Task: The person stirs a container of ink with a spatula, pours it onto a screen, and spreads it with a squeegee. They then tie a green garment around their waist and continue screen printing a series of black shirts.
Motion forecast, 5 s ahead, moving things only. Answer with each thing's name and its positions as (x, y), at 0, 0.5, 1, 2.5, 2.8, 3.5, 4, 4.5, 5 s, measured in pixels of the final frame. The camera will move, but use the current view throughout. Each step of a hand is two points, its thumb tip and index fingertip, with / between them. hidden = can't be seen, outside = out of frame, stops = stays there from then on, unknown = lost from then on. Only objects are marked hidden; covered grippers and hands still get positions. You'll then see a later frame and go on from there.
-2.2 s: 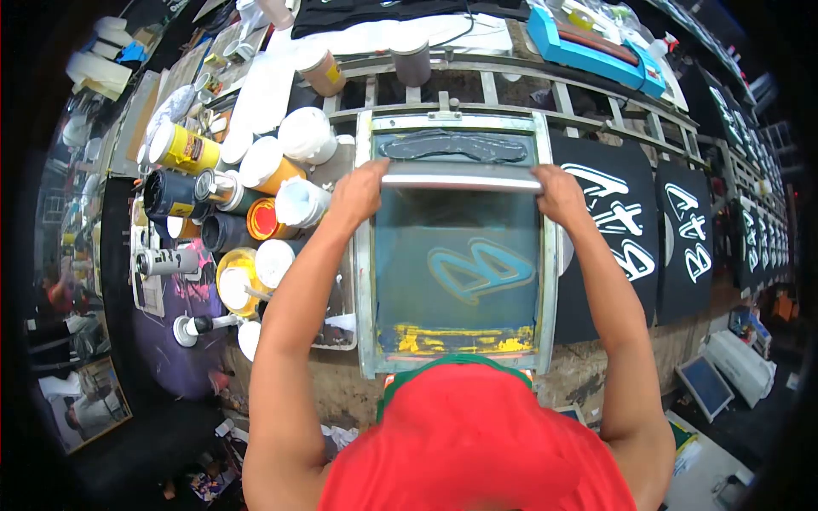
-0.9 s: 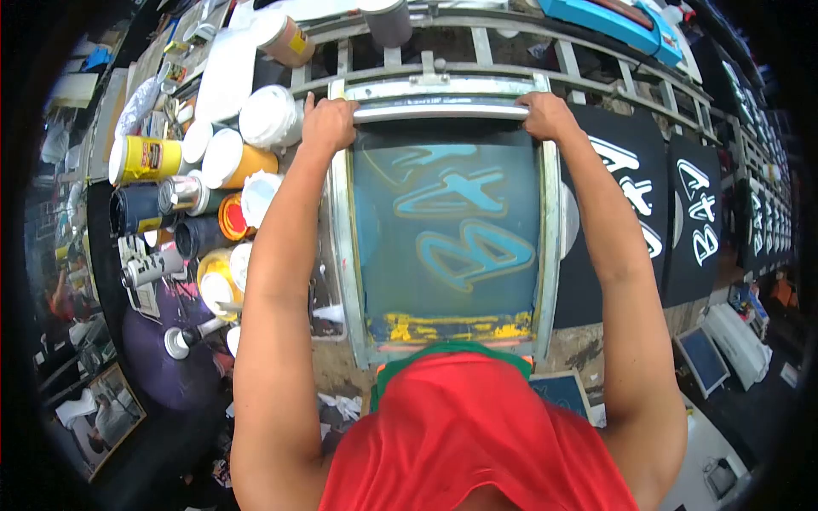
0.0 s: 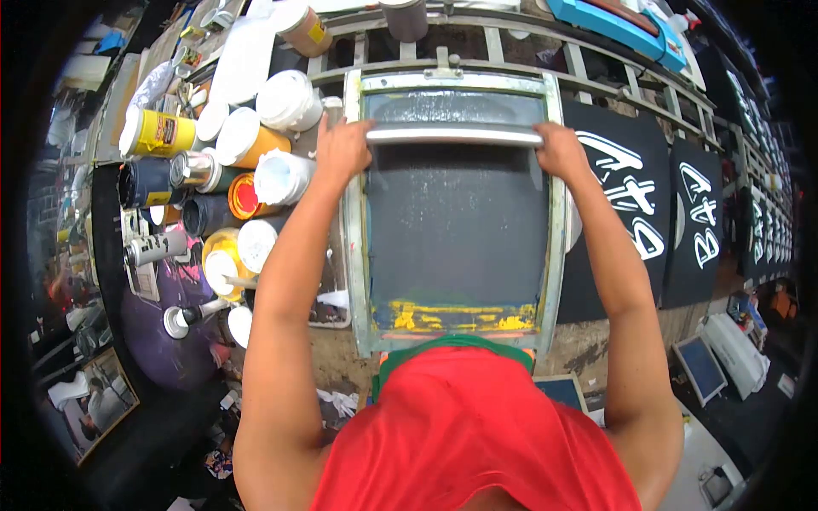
metal squeegee: (454, 135) (455, 280) (454, 110) (457, 284) (458, 101) (458, 135) (460, 251) (458, 305) (456, 314)
left hand: (356, 145)/(371, 124) (366, 284)/(375, 260) (362, 117)/(374, 99) (362, 281)/(375, 258) (365, 108)/(376, 91) (361, 145)/(371, 127) (365, 252)/(374, 232) (386, 306)/(376, 284) (389, 316)/(380, 291)
right hand: (545, 146)/(535, 127) (541, 282)/(533, 257) (540, 121)/(531, 103) (547, 286)/(540, 264) (542, 110)/(533, 93) (551, 148)/(543, 131) (550, 249)/(542, 234) (531, 305)/(539, 280) (522, 310)/(534, 288)

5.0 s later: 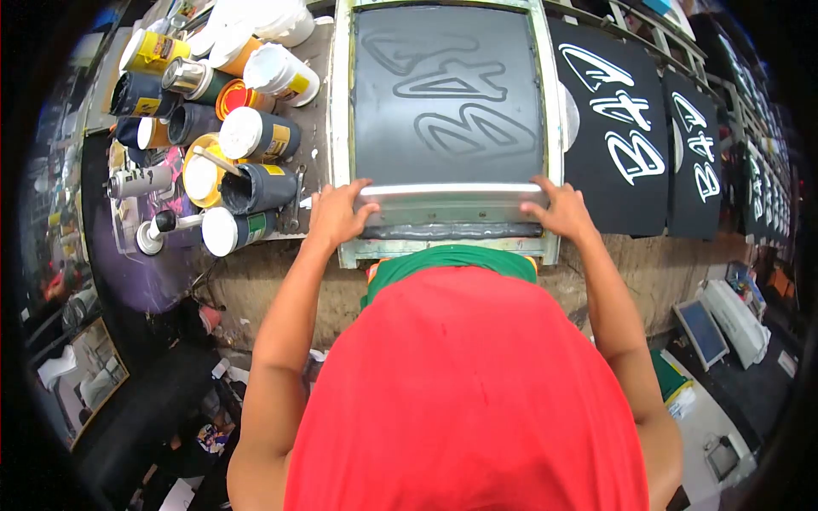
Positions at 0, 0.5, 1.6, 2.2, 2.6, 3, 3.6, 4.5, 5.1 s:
metal squeegee: (451, 202) (449, 190) outside (438, 2) (441, 2) (447, 83) (453, 190) (557, 123) (574, 143)
screen printing frame: (447, 125) (447, 125) (447, 125) (447, 125) (447, 125) (447, 125) (447, 125) (450, 120) (481, 108)
left hand: (376, 205)/(366, 179) (376, 176)/(359, 160) (358, 2)/outside (353, 3)/outside (358, 7)/outside (353, 93)/(365, 79) (363, 215)/(365, 186) (335, 196)/(329, 195) (363, 185)/(369, 191)
right hand: (524, 198)/(535, 179) (523, 177)/(538, 160) (522, 9)/outside (519, 9)/outside (522, 10)/(514, 5) (539, 92)/(527, 79) (565, 197)/(576, 164) (570, 186)/(570, 180) (596, 207)/(591, 202)

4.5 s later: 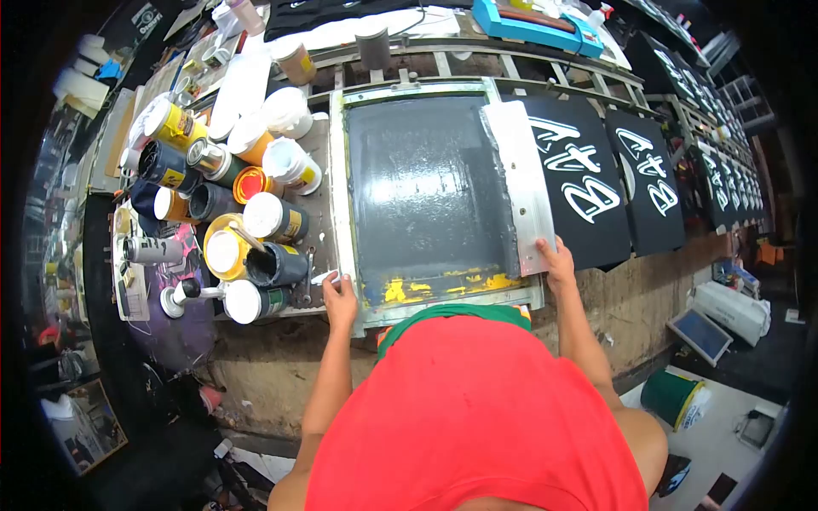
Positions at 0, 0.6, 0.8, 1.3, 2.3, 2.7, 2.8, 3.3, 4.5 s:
metal squeegee: (518, 188) (534, 201) (590, 197) (647, 173) (643, 200) (657, 236) (664, 241) (713, 310) (741, 300)
screen printing frame: (432, 201) (457, 187) (513, 182) (567, 169) stops
dark ink container with spatula: (277, 264) (277, 264) (277, 264) (277, 264) (250, 267) (248, 277) (283, 261) (636, 180) (717, 152)
left hand: (344, 272)/(338, 272) (369, 260)/(372, 266) (433, 241)/(428, 247) (534, 225)/(517, 227) (280, 238)/(247, 290) (292, 250)/(259, 281) (336, 234)/(283, 265) (664, 198)/(651, 176) (726, 161)/(720, 148)
right hand: (536, 237)/(536, 232) (562, 248)/(558, 246) (602, 242)/(598, 241) (653, 210)/(645, 208) (656, 243)/(646, 241) (664, 282)/(656, 279) (669, 287)/(660, 284) (703, 341)/(697, 336) (737, 308)/(731, 308)

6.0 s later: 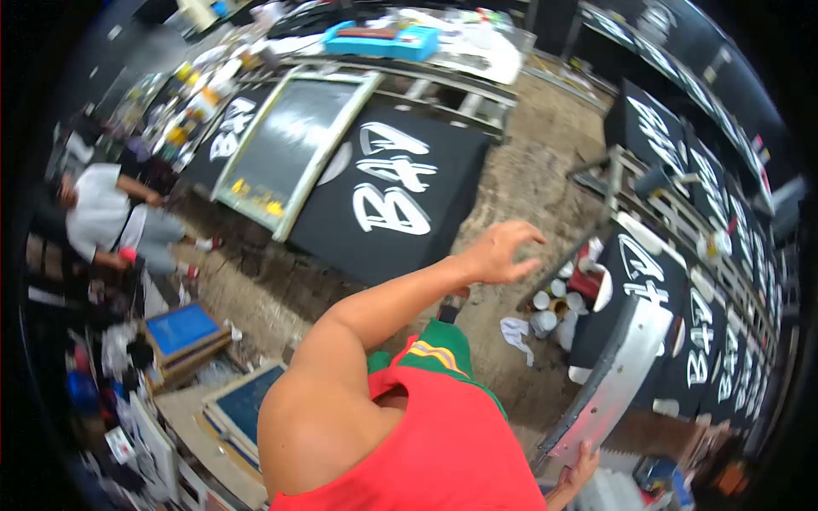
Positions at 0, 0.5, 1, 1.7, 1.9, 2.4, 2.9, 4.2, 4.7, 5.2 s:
metal squeegee: (613, 381) (316, 301) (213, 207) (245, 136) (243, 136) (235, 146) (245, 149) (243, 193) (308, 98) (291, 120)
screen printing frame: (291, 143) (291, 143) (291, 143) (286, 145) (282, 144) (272, 156) (274, 152) (270, 136) stops
left hand: (534, 260)/(543, 233) (275, 297)/(266, 274) (195, 239)/(200, 244) (225, 154)/(228, 162) (218, 155)/(223, 163) (211, 165)/(216, 176) (221, 166)/(225, 176) (224, 182)/(237, 170) (279, 98)/(286, 93) (264, 115)/(270, 111)
right hand: (587, 439)/(590, 430) (376, 319)/(386, 295) (310, 190)/(325, 185) (291, 197)/(304, 209) (294, 195)/(304, 211) (292, 218)/(298, 235) (292, 217)/(301, 225) (276, 203)/(282, 193) (338, 105)/(342, 101) (323, 127)/(326, 122)

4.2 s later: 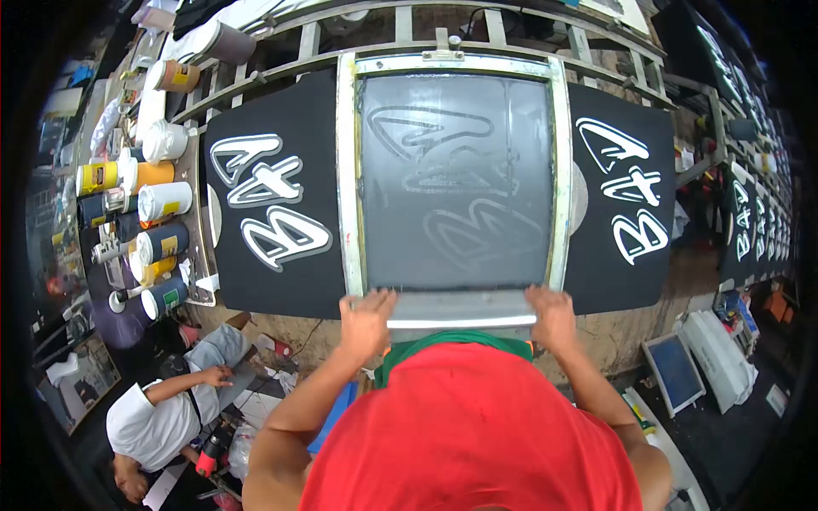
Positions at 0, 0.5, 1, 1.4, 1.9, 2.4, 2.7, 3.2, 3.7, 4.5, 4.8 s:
metal squeegee: (460, 312) (459, 88) (461, 146) (457, 323) (455, 84) (457, 299) (457, 93) (460, 325) (459, 76) (458, 76) (461, 184)
left hand: (377, 308)/(390, 278) (368, 101)/(377, 86) (366, 152)/(375, 136) (370, 322)/(381, 306) (361, 94)/(377, 76) (370, 292)/(383, 269) (365, 102)/(376, 86) (375, 320)/(386, 301) (368, 83)/(371, 63) (367, 82)/(375, 71) (365, 186)/(378, 170)
right hand: (542, 299)/(532, 277) (546, 102)/(535, 88) (552, 154)/(541, 137) (540, 323)/(533, 302) (545, 96)/(535, 83) (542, 294)/(533, 274) (544, 103)/(534, 87) (542, 322)/(533, 304) (546, 92)/(544, 80) (543, 91)/(540, 80) (553, 192)/(544, 177)

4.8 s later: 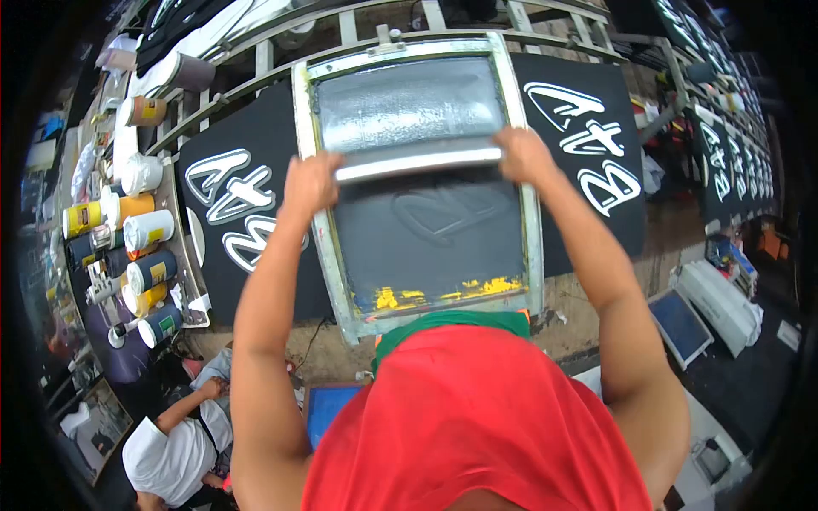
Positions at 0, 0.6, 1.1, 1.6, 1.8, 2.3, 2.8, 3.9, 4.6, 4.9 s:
metal squeegee: (418, 161) (418, 248) (424, 222) (632, 306) (644, 263) (597, 194) (598, 174) (608, 166) (597, 97) (608, 225)
screen printing frame: (421, 192) (428, 214) (471, 215) (646, 310) (656, 265) (613, 193) (613, 177) (597, 160) stops
left hand: (329, 179)/(339, 162) (358, 308)/(345, 297) (390, 287)/(384, 279) (583, 318)/(573, 303) (600, 286)/(585, 275) (586, 252)/(565, 249) (584, 234)/(563, 230) (556, 171)/(562, 150) (544, 92)/(547, 82) (555, 235)/(561, 216)
right hand: (509, 154)/(498, 141) (549, 263)/(562, 254) (576, 283)/(562, 290) (644, 406)/(624, 406) (666, 359)/(648, 361) (665, 235)/(651, 242) (667, 228)/(652, 237) (649, 173)/(640, 155) (640, 108)/(631, 98) (648, 223)/(644, 208)

